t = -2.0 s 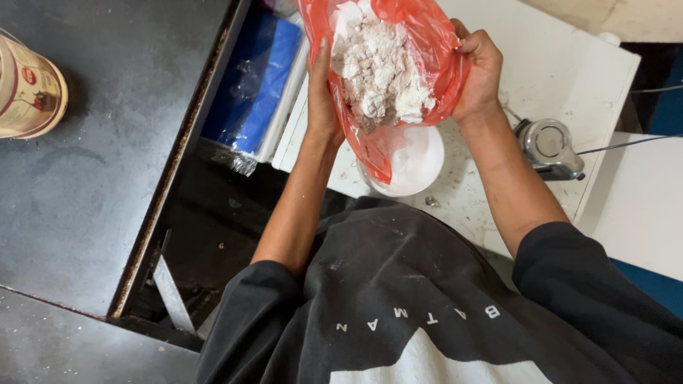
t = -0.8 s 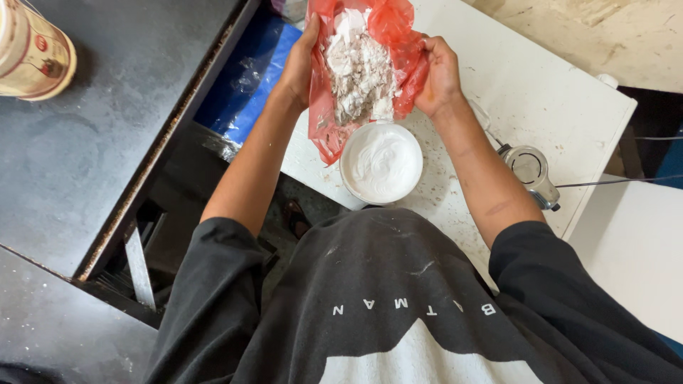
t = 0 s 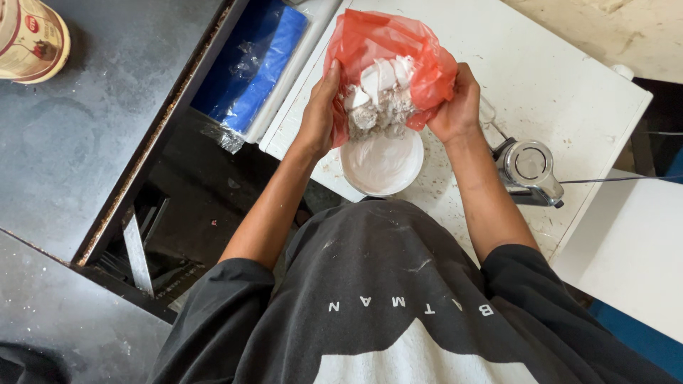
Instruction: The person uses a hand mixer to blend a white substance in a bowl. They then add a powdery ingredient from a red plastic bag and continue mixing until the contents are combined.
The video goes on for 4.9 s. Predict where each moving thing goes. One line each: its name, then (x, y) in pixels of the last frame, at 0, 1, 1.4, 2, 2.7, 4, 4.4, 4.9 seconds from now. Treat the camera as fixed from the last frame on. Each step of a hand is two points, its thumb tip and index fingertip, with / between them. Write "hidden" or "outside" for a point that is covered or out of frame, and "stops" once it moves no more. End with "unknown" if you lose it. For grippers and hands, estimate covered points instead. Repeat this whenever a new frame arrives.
red plastic bag: (386, 66) (368, 75) (374, 77) (364, 105) (344, 52) (104, 124) hidden hidden
steel electric hand mixer: (527, 169) (527, 169) (527, 169) (527, 169) (527, 169) (527, 169) (504, 161) (535, 142)
left hand: (332, 64)/(362, 61) (323, 60)/(352, 58) (334, 60)/(363, 58) (344, 71)/(368, 65) (266, 27)/(300, 27) (75, 144)/(91, 119) (204, 155)/(212, 153) (338, 150)/(332, 154)
right hand: (454, 64)/(442, 68) (405, 58)/(398, 67) (412, 65)/(404, 75) (388, 119)/(381, 117) outside/(389, 15) (562, 78)/(572, 40) (515, 203)/(525, 175) (552, 162)/(571, 148)

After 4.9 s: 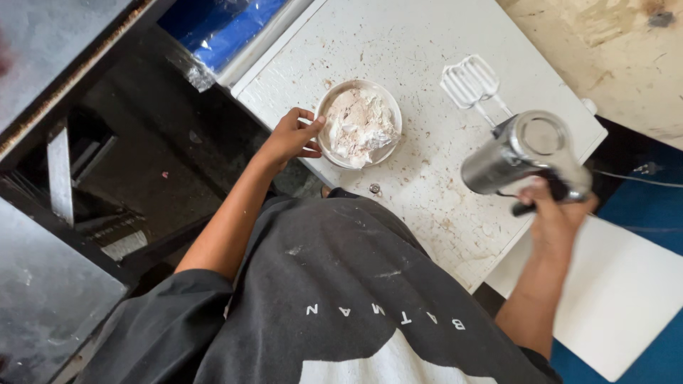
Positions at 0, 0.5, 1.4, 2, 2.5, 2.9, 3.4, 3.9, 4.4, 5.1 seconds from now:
steel electric hand mixer: (525, 156) (420, 142) (461, 126) (451, 145) (406, 147) (402, 143) (415, 145) (420, 150) (402, 133) (387, 133)
left hand: (324, 118)/(315, 121) (331, 119)/(322, 123) (335, 120)/(328, 126) stops
right hand: (533, 178)/(551, 168) (428, 152)/(445, 133) (477, 136)/(495, 113) (463, 153)/(478, 130) (449, 157)/(432, 139) (435, 141)/(419, 124) (453, 130)/(440, 131) (453, 138)/(443, 143) (429, 110)/(422, 98) (417, 107)/(409, 98)

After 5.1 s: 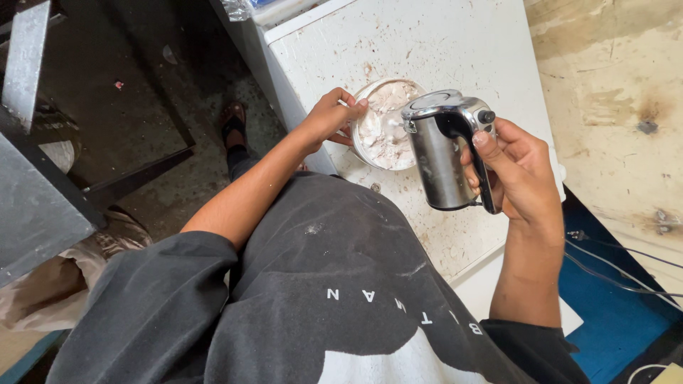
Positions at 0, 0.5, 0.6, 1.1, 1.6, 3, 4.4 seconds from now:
steel electric hand mixer: (446, 147) (449, 142) (446, 140) (448, 135) (439, 136) (445, 162) (433, 140)
left hand: (368, 103)/(355, 107) (367, 104)/(354, 108) (367, 103)/(354, 107) (367, 103)/(355, 107) (368, 103)/(355, 107) (366, 104)/(354, 107) (360, 114)/(350, 107)
right hand: (479, 135)/(466, 122) (482, 123)/(468, 118) (480, 121)/(466, 115) (481, 114)/(467, 106) (472, 119)/(459, 109) (478, 149)/(464, 148) (466, 123)/(452, 116)

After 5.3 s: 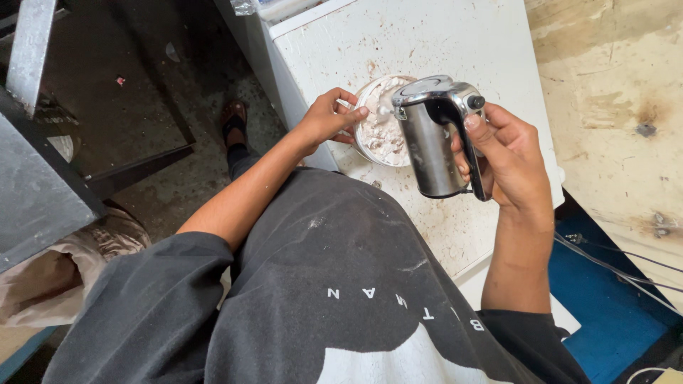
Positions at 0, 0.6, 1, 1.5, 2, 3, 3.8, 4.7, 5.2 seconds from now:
steel electric hand mixer: (435, 134) (441, 161) (458, 163) (465, 169) (463, 165) (472, 142) (457, 141) (448, 158) (445, 167)
right hand: (471, 118)/(456, 107) (474, 151)/(460, 150) (492, 148)/(478, 152) (502, 156)/(487, 158) (499, 151)/(484, 152) (517, 124)/(500, 132) (494, 117)/(479, 131) (484, 142)/(468, 151) (482, 154)/(467, 165)

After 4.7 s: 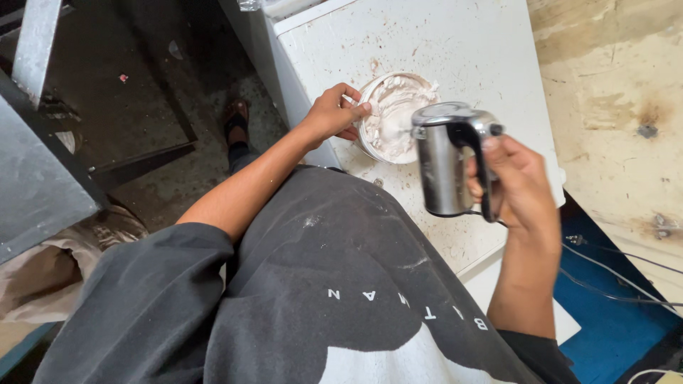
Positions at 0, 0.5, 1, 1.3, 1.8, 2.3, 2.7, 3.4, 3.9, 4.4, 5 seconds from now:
steel electric hand mixer: (450, 157) (448, 166) (445, 173) (448, 171) (446, 170) (442, 171) (437, 166) (446, 165) (448, 168) (461, 169) (456, 163)
left hand: (368, 107)/(359, 102) (369, 107)/(359, 102) (368, 110)/(359, 105) (369, 123)/(357, 118) (373, 129)/(361, 116) (375, 129)/(363, 109) (378, 137)/(362, 104) (379, 145)/(359, 98) (380, 142)/(358, 98) (378, 134)/(358, 104) (376, 124)/(362, 111)
right hand: (487, 140)/(471, 150) (485, 153)/(470, 164) (479, 161)/(463, 167) (487, 157)/(468, 164) (484, 156)/(464, 162) (478, 157)/(459, 165) (472, 155)/(456, 161) (483, 159)/(465, 164) (484, 160)/(466, 167) (501, 154)/(481, 161) (492, 142)/(473, 152)

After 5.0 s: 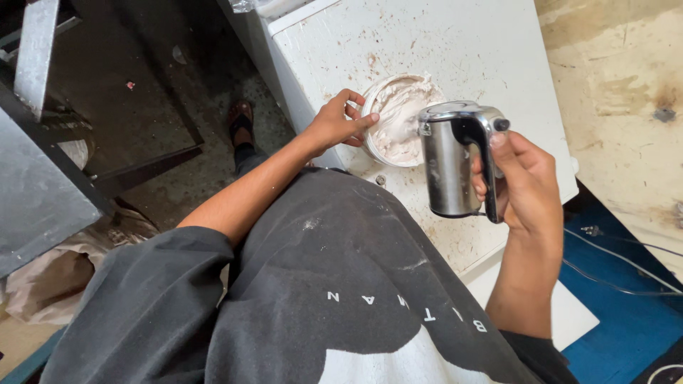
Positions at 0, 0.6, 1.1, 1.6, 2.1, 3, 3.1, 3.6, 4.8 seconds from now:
steel electric hand mixer: (458, 157) (449, 143) (439, 141) (434, 156) (438, 168) (461, 164) (440, 151) (445, 140) (468, 164)
left hand: (376, 119)/(362, 105) (375, 120)/(363, 107) (375, 118)/(363, 105) (369, 115)/(357, 103) (362, 108)/(352, 99) (361, 112)/(350, 100) (361, 110)/(349, 100) (359, 105)/(350, 97) (446, 21)/(430, 64)
right hand: (495, 134)/(476, 145) (494, 122)/(471, 131) (480, 120)/(461, 131) (471, 140)/(453, 143) (472, 152)/(455, 164) (504, 135)/(479, 152) (488, 124)/(466, 143) (497, 104)/(471, 124) (517, 142)/(489, 149)

